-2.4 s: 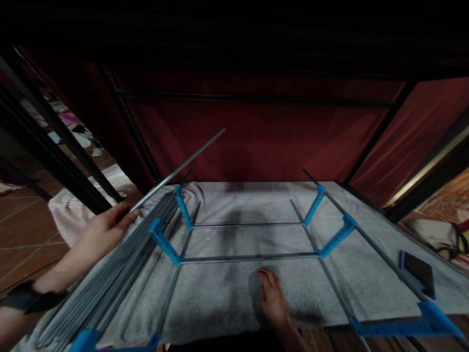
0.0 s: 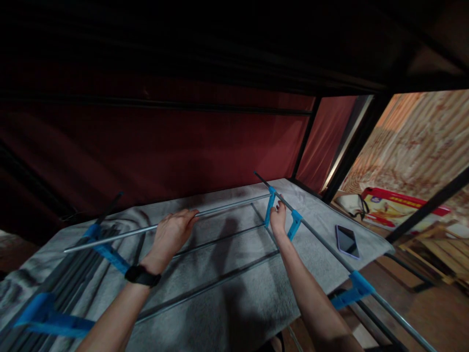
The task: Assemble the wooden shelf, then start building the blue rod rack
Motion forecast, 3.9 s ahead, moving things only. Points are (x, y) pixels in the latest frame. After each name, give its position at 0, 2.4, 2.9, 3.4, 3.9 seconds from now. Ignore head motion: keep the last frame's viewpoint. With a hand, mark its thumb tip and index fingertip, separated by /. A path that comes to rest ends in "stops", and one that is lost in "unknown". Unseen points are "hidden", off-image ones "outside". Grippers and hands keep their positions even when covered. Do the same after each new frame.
grey metal rod: (187, 216) (195, 215) (193, 216) (197, 215) (200, 216)
metal rack frame with blue connectors: (221, 279) hidden (219, 289) stops
right hand: (272, 208)/(276, 197) (175, 224)/(162, 217) (106, 240)/(97, 238) (103, 244)/(108, 239) (106, 245)/(107, 239)

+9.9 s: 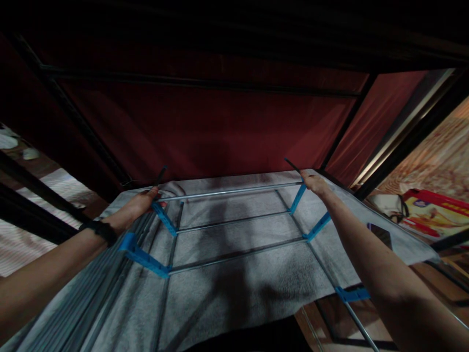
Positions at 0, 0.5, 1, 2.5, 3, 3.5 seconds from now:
left hand: (161, 187)/(163, 197) (147, 188)/(159, 199) unknown
right hand: (301, 171)/(304, 183) (299, 186)/(302, 179) (311, 250)/(315, 240) (304, 235)/(305, 237) (304, 235)/(304, 232) (321, 210)/(324, 201)

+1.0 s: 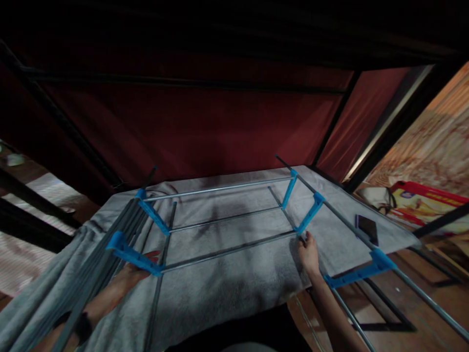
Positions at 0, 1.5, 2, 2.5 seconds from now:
right hand: (301, 243)/(305, 232) (295, 229)/(297, 231) (294, 229)/(295, 225) (308, 203)/(311, 194)

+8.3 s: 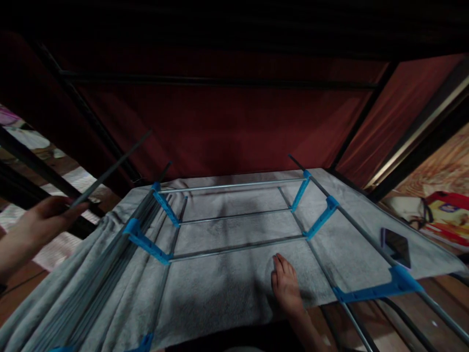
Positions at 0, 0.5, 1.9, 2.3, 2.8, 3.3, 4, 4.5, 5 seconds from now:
grey metal rod: hidden (189, 190) (247, 256) (247, 265) (245, 262) (245, 253) (234, 250) stops

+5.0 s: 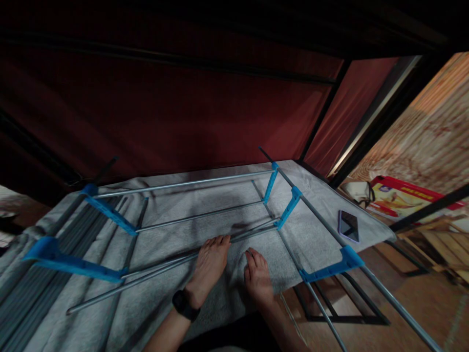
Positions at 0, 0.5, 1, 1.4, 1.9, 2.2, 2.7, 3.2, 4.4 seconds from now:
grey metal rod: (202, 252) (199, 241) (204, 226) (203, 220) (202, 213) (202, 213) (202, 212) (202, 210) (203, 205)
left hand: (228, 246)/(231, 240) (223, 229)/(224, 226) (227, 216)/(228, 213) (221, 213)/(226, 211) (219, 209)/(226, 206) (218, 207)/(225, 203) stops
right hand: (251, 269)/(244, 254) (251, 268)/(244, 254) (251, 267)/(244, 253) (250, 268)/(244, 253) (250, 268)/(243, 254) (255, 255)/(249, 244) (264, 214)/(271, 201) (267, 200)/(271, 192) unknown

